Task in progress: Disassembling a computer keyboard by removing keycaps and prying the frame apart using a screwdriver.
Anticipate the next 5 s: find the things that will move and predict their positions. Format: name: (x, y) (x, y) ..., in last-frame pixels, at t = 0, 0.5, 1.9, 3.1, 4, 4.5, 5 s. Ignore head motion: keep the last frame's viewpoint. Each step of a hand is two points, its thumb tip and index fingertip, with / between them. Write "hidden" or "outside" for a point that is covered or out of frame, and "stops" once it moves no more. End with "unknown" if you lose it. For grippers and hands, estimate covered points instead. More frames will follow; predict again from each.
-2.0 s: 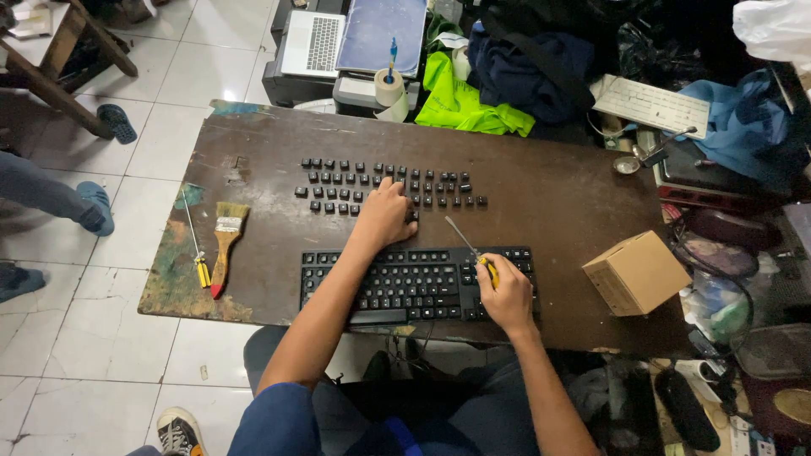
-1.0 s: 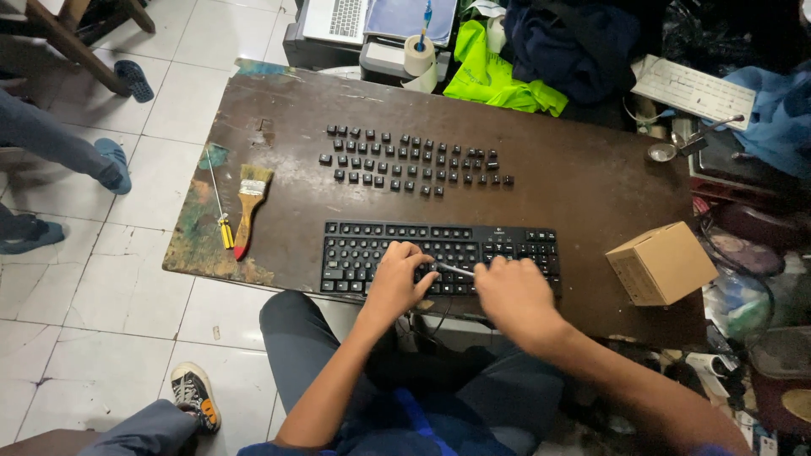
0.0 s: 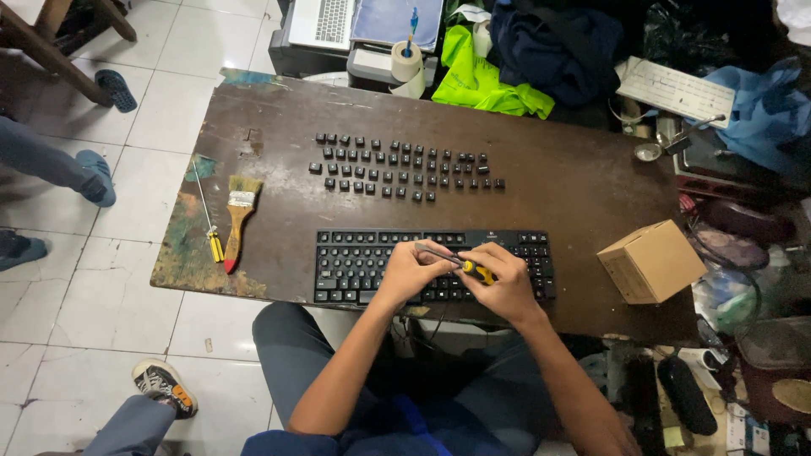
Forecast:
yellow and black flathead screwdriver: (466, 266) (462, 263) (380, 275) (381, 273) (382, 275) (392, 271) (494, 289)
left hand: (455, 266)/(454, 254) (456, 260)/(461, 249) (381, 235)/(399, 249) (384, 235)/(400, 247) (384, 237)/(402, 249) (365, 236)/(396, 247) (433, 283)/(429, 271)
right hand: (460, 270)/(459, 254) (451, 260)/(450, 252) (443, 207)/(441, 194) (444, 197)/(441, 181) (449, 203)/(441, 185) (406, 301)/(401, 263) (509, 306)/(505, 287)

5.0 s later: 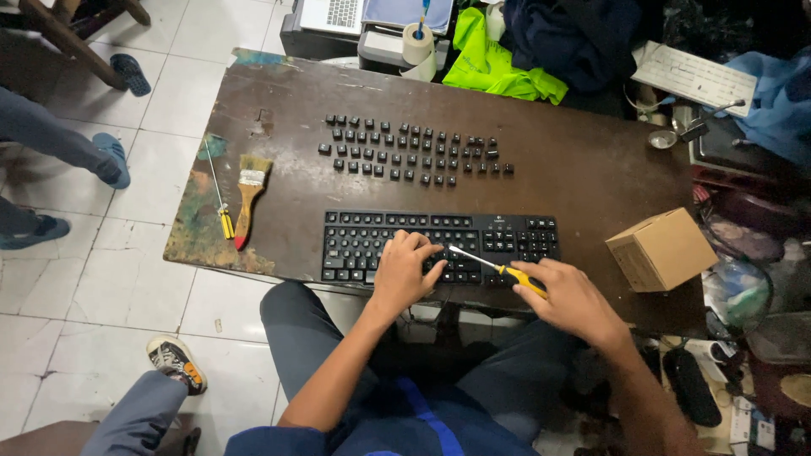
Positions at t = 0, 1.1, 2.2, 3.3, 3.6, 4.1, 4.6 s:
yellow and black flathead screwdriver: (503, 270) (451, 247) (421, 277) (411, 263) (409, 263) (472, 233) (516, 271)
left hand: (442, 264)/(439, 252) (438, 229)/(436, 230) (463, 261)/(461, 256) (432, 236)/(438, 232) (434, 238)/(438, 232) (475, 217)/(465, 220) (454, 264)/(450, 250)
right hand: (518, 287)/(514, 268) (458, 274)/(461, 243) (465, 266)/(460, 253) (469, 187)/(473, 178) (470, 189)/(474, 175) (489, 262)/(481, 234) (535, 281)/(527, 267)

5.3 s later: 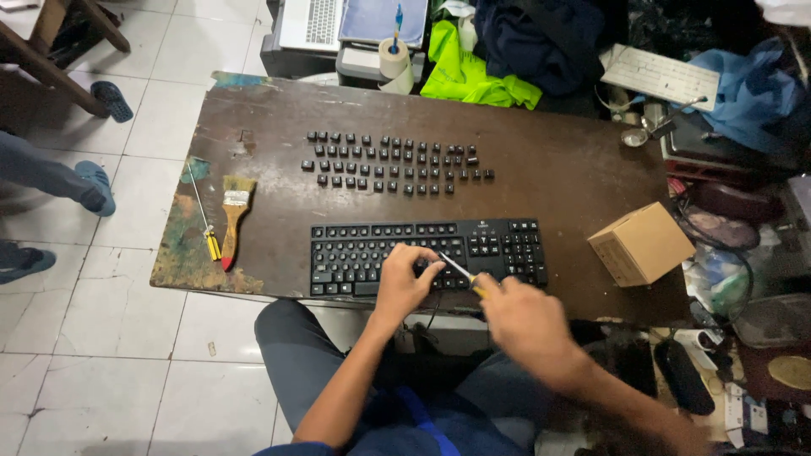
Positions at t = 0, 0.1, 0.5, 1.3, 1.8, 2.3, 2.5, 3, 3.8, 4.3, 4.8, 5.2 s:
yellow and black flathead screwdriver: (475, 282) (480, 259) (424, 299) (412, 291) (391, 287) (388, 286) (385, 287) (490, 256) (505, 268) (487, 279) (452, 277) (425, 299)
small black keycap: hidden hidden (454, 250) (461, 209) (465, 189) stops
wide black keycap: hidden hidden hidden hidden hidden hidden hidden hidden hidden hidden (450, 236) (471, 220)
left hand: (441, 264)/(436, 260) (433, 256)/(432, 258) (460, 259)/(456, 255) (458, 273)/(456, 268) (431, 264)/(433, 252) (426, 263)/(429, 253) (422, 262)/(424, 252) (465, 247)/(443, 203) (457, 268)/(448, 259) (459, 272)/(456, 262) (450, 242)/(448, 234) (465, 273)/(464, 263)
right hand: (484, 306)/(482, 282) (490, 289)/(495, 262) (457, 273)/(457, 248) (462, 277)/(458, 265) (467, 196)/(467, 185) (466, 196)/(465, 184) (464, 197)/(465, 181) (503, 276)/(497, 252) (524, 278)/(510, 276) (493, 303)/(489, 296) (465, 298)/(458, 277) (469, 276)/(462, 266)

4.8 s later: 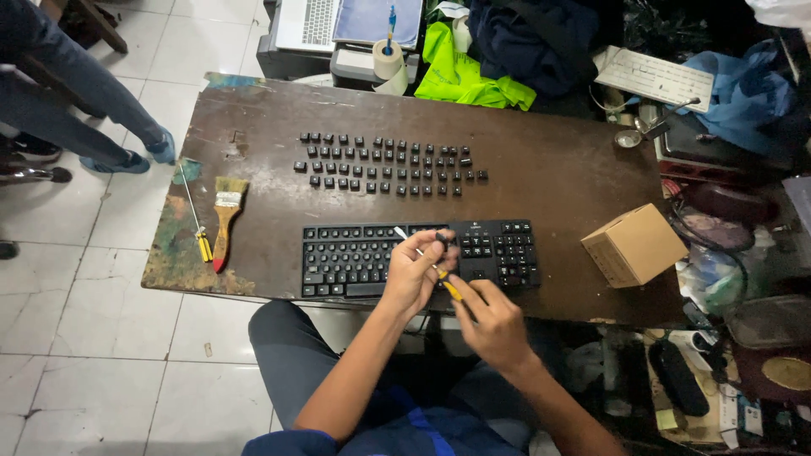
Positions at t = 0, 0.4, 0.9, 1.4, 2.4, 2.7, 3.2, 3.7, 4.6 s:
yellow and black flathead screwdriver: (444, 279) (416, 301) (414, 289) (411, 290) (376, 283) (360, 276) (356, 277) (431, 254) (398, 273)
wide black keycap: (442, 238) (464, 221) (487, 203) (476, 193) stops
wide black keycap: hidden hidden hidden hidden hidden hidden (266, 245) (297, 196) (290, 194)
left hand: (442, 243)/(440, 236) (457, 275)/(456, 264) (442, 247)/(442, 241) (439, 252)/(443, 248) (312, 289)/(314, 274) (317, 290)/(311, 276) (295, 250)/(287, 240) (301, 195)/(299, 190) (313, 239)/(306, 229)
right hand: (457, 300)/(450, 279) (460, 278)/(453, 268) (490, 214)/(491, 202) (482, 200)/(481, 188) (384, 292)/(370, 277) (365, 286)/(357, 273) (368, 287)/(356, 283) (432, 272)/(425, 248) (407, 286)/(396, 270)

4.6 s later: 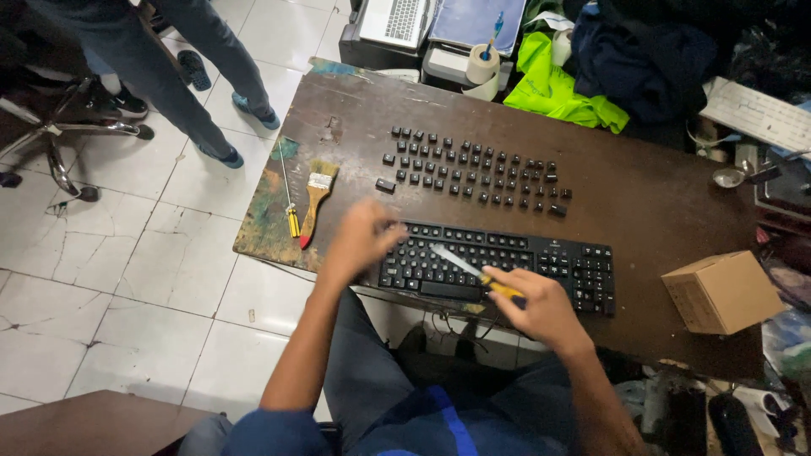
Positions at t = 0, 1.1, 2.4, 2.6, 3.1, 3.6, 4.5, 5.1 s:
yellow and black flathead screwdriver: (488, 280) (466, 279) (505, 260) (501, 263) (500, 265) (484, 289) (521, 255) (523, 255)
left hand: (406, 233)/(400, 222) (454, 285)/(454, 273) (398, 199)/(402, 188) (398, 192)/(403, 184) (398, 196)/(403, 185) (424, 297)/(426, 272) (426, 209)/(423, 206) (421, 214)/(425, 204)
right hand: (496, 295)/(486, 277) (456, 289)/(459, 277) (490, 279)/(494, 266) (490, 280)/(493, 266) (487, 280)/(491, 266) (495, 300)/(489, 282) (521, 269)/(524, 250) (518, 271)/(523, 250)

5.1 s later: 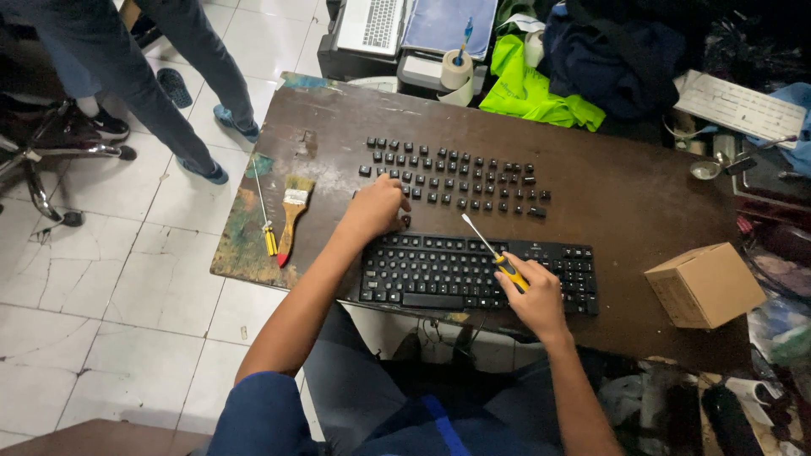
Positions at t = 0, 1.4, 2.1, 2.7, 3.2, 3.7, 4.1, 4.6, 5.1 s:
yellow and black flathead screwdriver: (502, 261) (471, 304) (470, 296) (516, 267) (518, 267) (490, 295) (480, 306) (439, 314) (445, 312)
small black keycap: (405, 220) (397, 206) stops
left hand: (400, 225)/(403, 214) (407, 303)/(408, 284) (410, 294)/(407, 289) (411, 206)/(409, 203) (409, 200)/(408, 195) (420, 291)/(421, 274) (420, 299)/(418, 285) (421, 290)/(419, 283) (420, 285)/(419, 283)
right hand: (498, 277)/(502, 256) (482, 313)/(473, 295) (482, 312)/(471, 291) (513, 283)/(514, 259) (517, 280)/(516, 259) (497, 307)/(490, 290) (483, 316)/(481, 305) (441, 333)/(444, 323) (458, 333)/(454, 329)

